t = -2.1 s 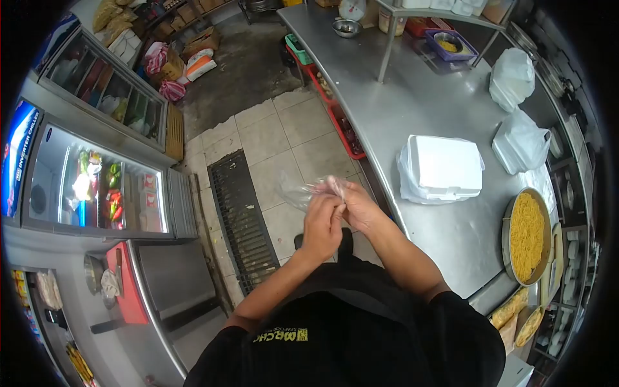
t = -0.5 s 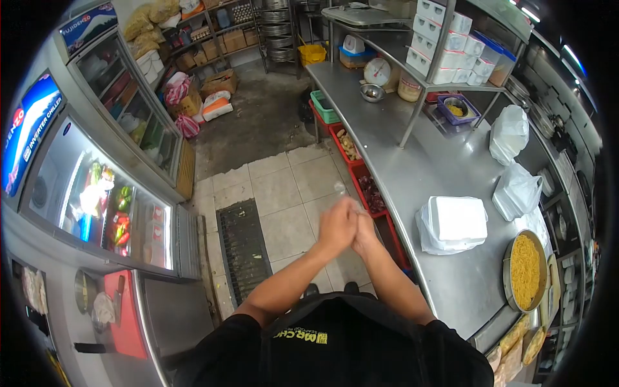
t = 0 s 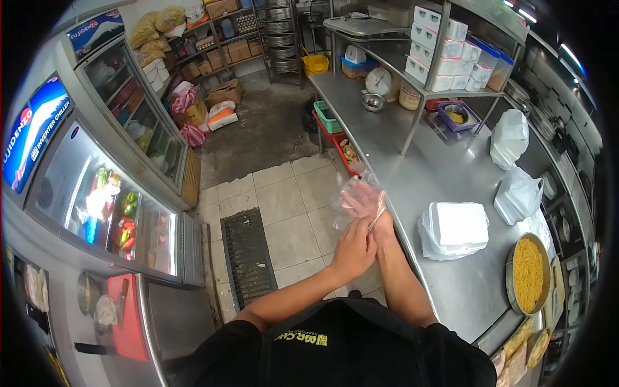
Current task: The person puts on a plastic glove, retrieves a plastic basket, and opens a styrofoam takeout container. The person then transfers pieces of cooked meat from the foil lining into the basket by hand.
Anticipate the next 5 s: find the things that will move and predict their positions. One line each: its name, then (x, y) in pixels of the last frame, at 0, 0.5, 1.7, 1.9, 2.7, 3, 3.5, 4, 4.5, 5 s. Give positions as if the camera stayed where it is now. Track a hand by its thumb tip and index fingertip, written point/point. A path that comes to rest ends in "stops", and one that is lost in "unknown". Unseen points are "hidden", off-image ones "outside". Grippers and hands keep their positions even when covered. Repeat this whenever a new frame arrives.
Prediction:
left hand: (373, 234)/(370, 225) (374, 234)/(370, 231) (355, 229)/(345, 220) (369, 231)/(365, 222) (397, 234)/(390, 230) (360, 193)/(352, 190) (357, 207)/(340, 215) (364, 227)/(362, 223) (346, 206)/(348, 197) (357, 216)/(357, 212)
right hand: (382, 189)/(358, 182) (367, 184)/(358, 190) (372, 189)/(341, 179) (374, 176)/(343, 165) (413, 160)/(375, 150) (394, 191)/(356, 188) (395, 209)/(370, 211) (417, 194)/(385, 190) (419, 198)/(385, 195) (407, 211)/(383, 204)

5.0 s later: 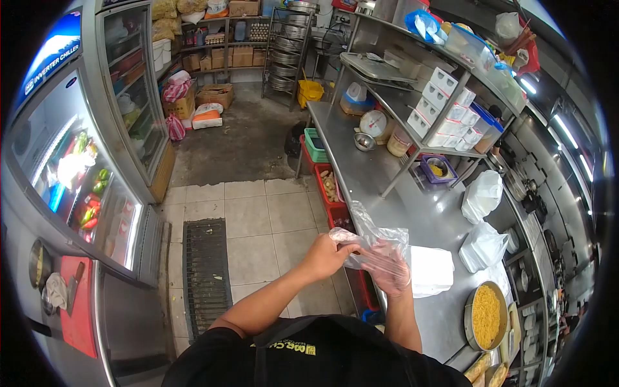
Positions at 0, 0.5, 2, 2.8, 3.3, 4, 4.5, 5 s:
left hand: (355, 248)/(354, 244) (353, 243)/(352, 238) (375, 250)/(362, 258) (382, 236)/(374, 238) (415, 280)/(415, 276) (423, 266)/(418, 265) (416, 252)/(408, 259) (435, 280)/(439, 272)
right hand: (400, 249)/(379, 240) (403, 244)/(371, 236) (420, 256)/(398, 241) (426, 258)/(397, 244) (440, 242)/(415, 222) (447, 245)/(448, 225) (412, 257)/(425, 233) (434, 246)/(442, 248)

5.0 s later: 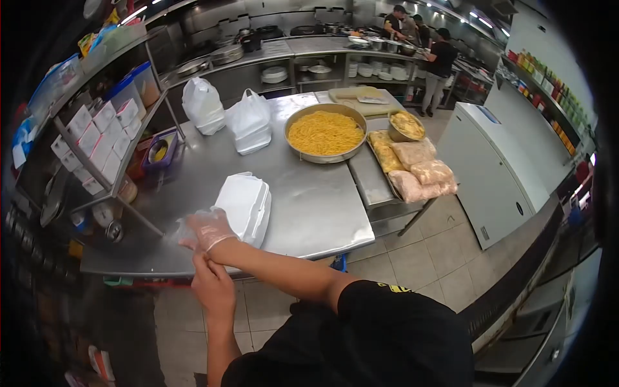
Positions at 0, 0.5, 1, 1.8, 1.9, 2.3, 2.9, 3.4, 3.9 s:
left hand: (211, 260)/(204, 253) (225, 253)/(221, 255) (198, 261)/(175, 253) (201, 248)/(203, 242) (200, 247)/(196, 240) (233, 266)/(229, 261) (246, 278)/(244, 277) (257, 282)/(255, 279) (257, 272)/(254, 268)
right hand: (182, 241)/(191, 223) (197, 231)/(209, 218) (207, 239)/(194, 248) (213, 233)/(196, 266) (211, 235)/(197, 267) (205, 243)/(201, 220) (203, 253)/(212, 244) (207, 268)/(205, 258) (230, 213)/(204, 222)

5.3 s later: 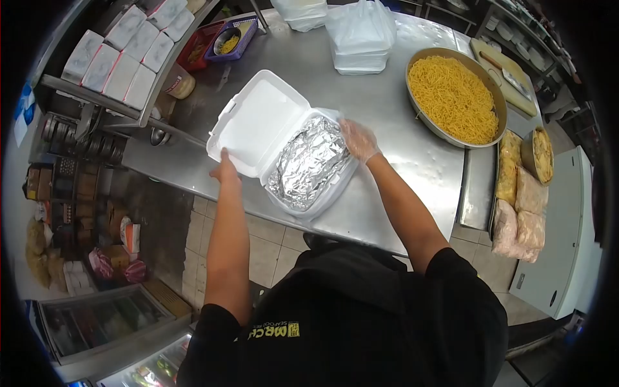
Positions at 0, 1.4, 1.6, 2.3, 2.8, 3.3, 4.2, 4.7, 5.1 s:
white styrofoam takeout container: (284, 147) (243, 142) (243, 142) hidden hidden hidden hidden hidden hidden
left hand: (227, 149)/(216, 166) (249, 311)/(255, 314) (225, 294)/(228, 295) (167, 284)/(169, 285) (131, 268)/(133, 269) (99, 267)/(99, 265) (105, 279)/(107, 277) (102, 278)/(105, 280) (96, 276)/(97, 276)
right hand: (341, 123)/(341, 125) (185, 233)/(189, 237) (204, 225)/(207, 226) (134, 217)/(136, 217) (131, 212)/(134, 207) (108, 217)/(111, 218) (82, 241)/(86, 241) (83, 253)/(87, 256) (85, 253)/(89, 255)

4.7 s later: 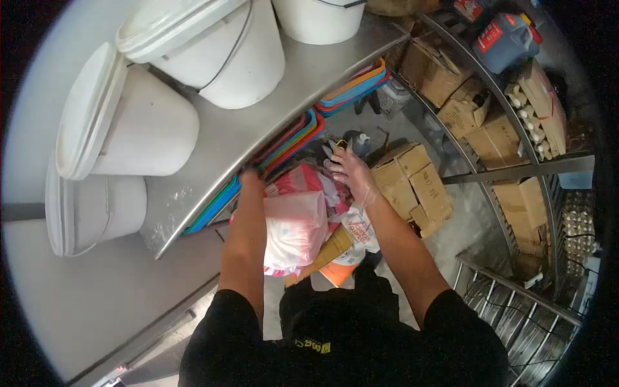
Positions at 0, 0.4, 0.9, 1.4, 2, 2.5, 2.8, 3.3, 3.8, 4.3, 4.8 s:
stack of pink plastic baskets: (283, 140) (290, 142) (301, 145) (319, 166) (235, 137) hidden (50, 119) stops
blue plastic basket: (290, 141) (287, 138) (316, 156) (331, 176) (368, 173) (316, 163) (318, 170) (326, 173) outside (333, 245) (356, 101)
green plastic basket: (292, 144) (292, 142) (330, 181) (373, 199) (356, 208) (341, 216) (352, 218) (356, 227) (310, 226) (219, 221) (219, 221)
left hand: (250, 157)/(247, 154) (244, 161)/(249, 159) (310, 193)/(317, 197) (329, 229)/(328, 208) (109, 303)/(124, 268) unknown
right hand: (352, 148)/(335, 151) (349, 161)/(334, 160) (364, 134)/(352, 133) (397, 172)/(382, 168) (397, 170)/(381, 164) (383, 167)/(371, 161) (386, 176)/(375, 169) (398, 177)/(386, 170) (342, 162)/(318, 153) (407, 227)/(383, 206) (547, 211)/(533, 137)

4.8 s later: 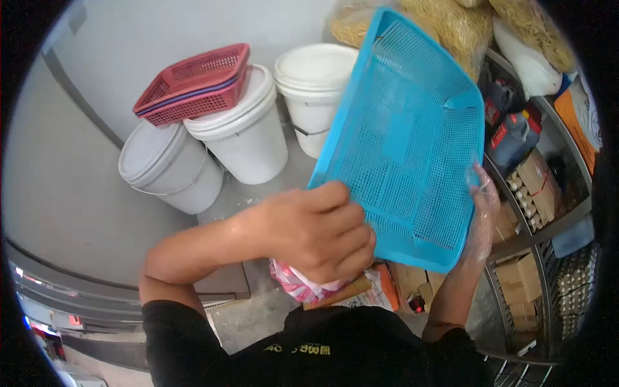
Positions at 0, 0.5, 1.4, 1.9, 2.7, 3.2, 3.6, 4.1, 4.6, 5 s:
blue plastic basket: (406, 145) (476, 273) outside (133, 376) hidden hidden hidden hidden hidden hidden
left hand: (364, 252)/(355, 236) (331, 259)/(338, 250) outside outside outside outside outside outside outside outside
right hand: (475, 187)/(474, 168) (477, 320)/(489, 296) outside (130, 379)/(130, 377) unknown

